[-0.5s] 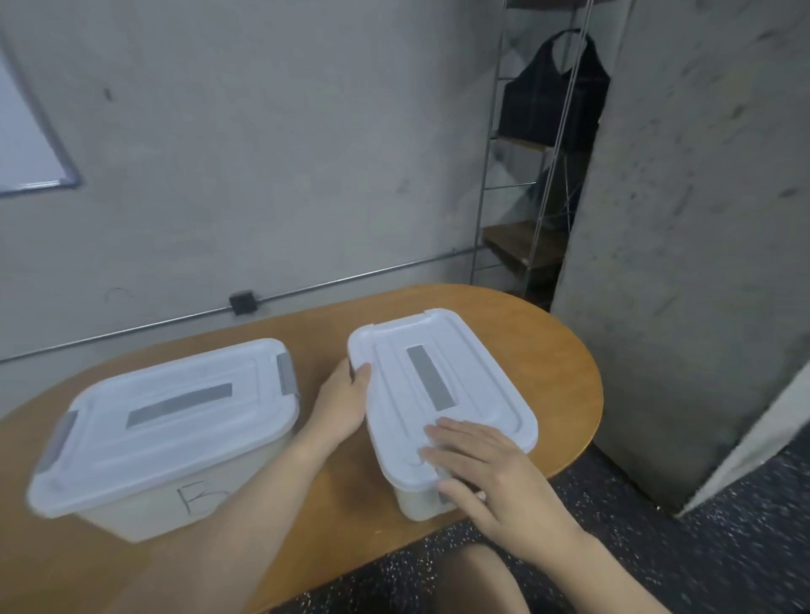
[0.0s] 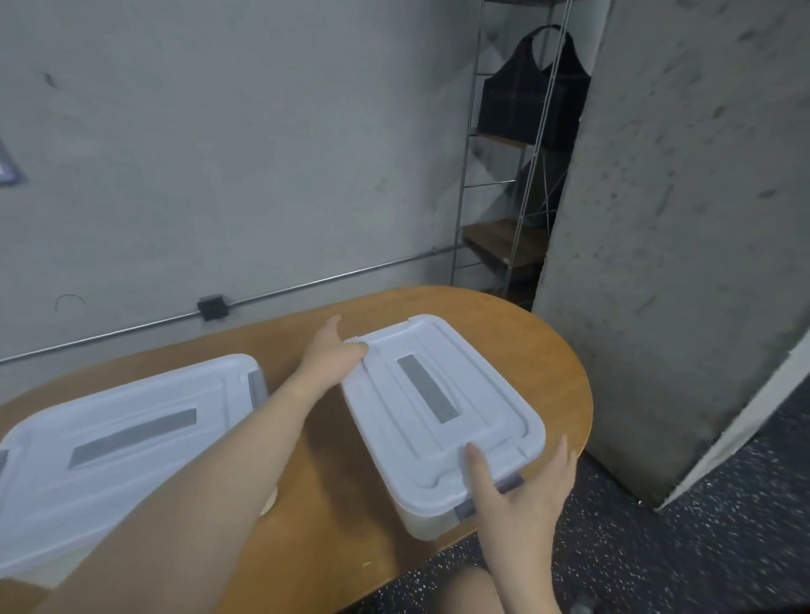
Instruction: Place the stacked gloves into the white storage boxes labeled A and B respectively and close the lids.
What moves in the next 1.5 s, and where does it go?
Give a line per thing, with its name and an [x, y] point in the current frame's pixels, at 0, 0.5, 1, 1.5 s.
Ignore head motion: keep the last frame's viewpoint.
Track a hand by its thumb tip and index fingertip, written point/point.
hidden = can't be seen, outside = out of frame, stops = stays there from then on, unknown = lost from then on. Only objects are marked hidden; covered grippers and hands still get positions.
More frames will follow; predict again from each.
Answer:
white lidded storage box labeled A: [438, 411] [438, 408] [436, 401] [266, 239]
left hand: [365, 345]/[337, 313] [394, 335]/[375, 336] [383, 332]/[368, 346] [123, 214]/[102, 230]
right hand: [465, 446]/[549, 433] [478, 446]/[487, 446] [464, 434]/[510, 414] [370, 210]/[379, 187]

